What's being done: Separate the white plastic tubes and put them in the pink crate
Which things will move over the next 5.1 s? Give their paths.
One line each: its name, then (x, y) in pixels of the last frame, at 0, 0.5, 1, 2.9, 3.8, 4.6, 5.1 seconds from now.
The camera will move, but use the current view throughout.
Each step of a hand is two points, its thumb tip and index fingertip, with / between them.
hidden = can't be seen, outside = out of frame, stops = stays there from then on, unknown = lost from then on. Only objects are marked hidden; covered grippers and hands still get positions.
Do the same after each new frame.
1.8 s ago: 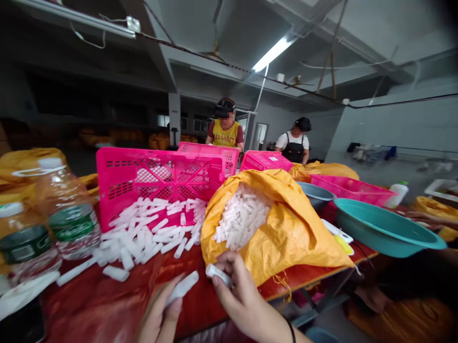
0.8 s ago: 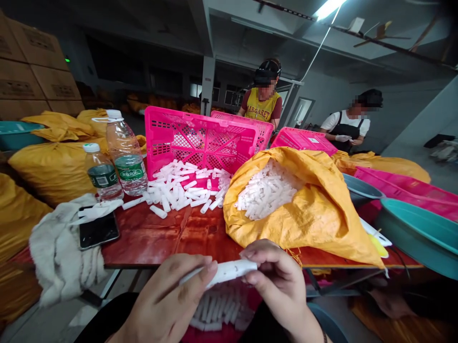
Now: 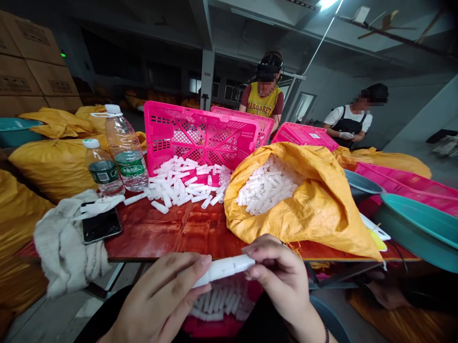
white plastic tube: (211, 272) (201, 272) (202, 278) hidden hidden hidden hidden
short white plastic tube: (240, 263) (227, 263) (223, 261) hidden hidden hidden hidden
white plastic tube: hidden hidden hidden (168, 238) (198, 231) (183, 242) (189, 261)
short white plastic tube: hidden hidden hidden hidden (218, 224) (211, 236) (216, 254)
left hand: (192, 283)/(212, 261) (209, 269)/(215, 278) (213, 279)/(223, 270) (171, 240)/(170, 234) (196, 237)/(194, 226) (183, 248)/(186, 235) (184, 273)/(200, 252)
right hand: (249, 271)/(251, 259) (237, 267)/(237, 257) (232, 263)/(232, 255) unknown

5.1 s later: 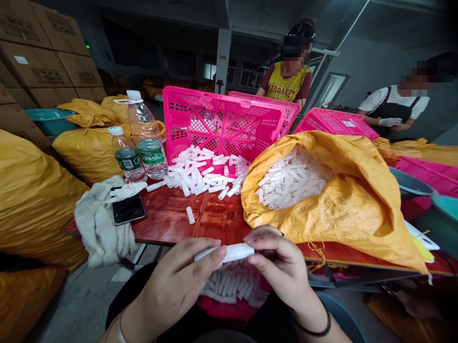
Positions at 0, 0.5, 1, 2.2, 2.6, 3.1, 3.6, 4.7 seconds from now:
white plastic tube: (213, 254) (216, 259) (222, 256) hidden hidden hidden hidden hidden
short white plastic tube: (190, 215) (190, 215) (190, 215) (190, 215) (213, 216) (245, 216) (255, 214) (240, 235)
white plastic tube: hidden hidden hidden hidden hidden (190, 198) (217, 221) (219, 249)
left hand: (207, 265)/(226, 248) (222, 268)/(228, 247) (228, 259)/(232, 254) (187, 217)/(189, 205) (189, 190)/(186, 184) (192, 201)/(189, 198) (214, 227)/(219, 216) (223, 256)/(226, 239)
right hand: (250, 259)/(251, 248) (252, 256)/(251, 246) (251, 240)/(254, 231) (239, 221)/(233, 219) (193, 216)/(194, 211) (241, 216)/(238, 206) (249, 223)/(245, 217) (246, 237)/(244, 236)

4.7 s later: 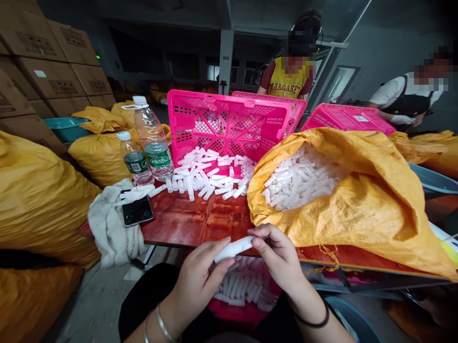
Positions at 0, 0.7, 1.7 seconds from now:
short white plastic tube: (245, 243) (230, 239) (229, 246)
white plastic tube: (225, 252) (220, 258) (217, 266)
left hand: (229, 259)/(232, 241) (218, 246)/(226, 259) (214, 257)/(228, 272)
right hand: (252, 240)/(250, 239) (231, 248)/(231, 223) (229, 251)/(227, 233)

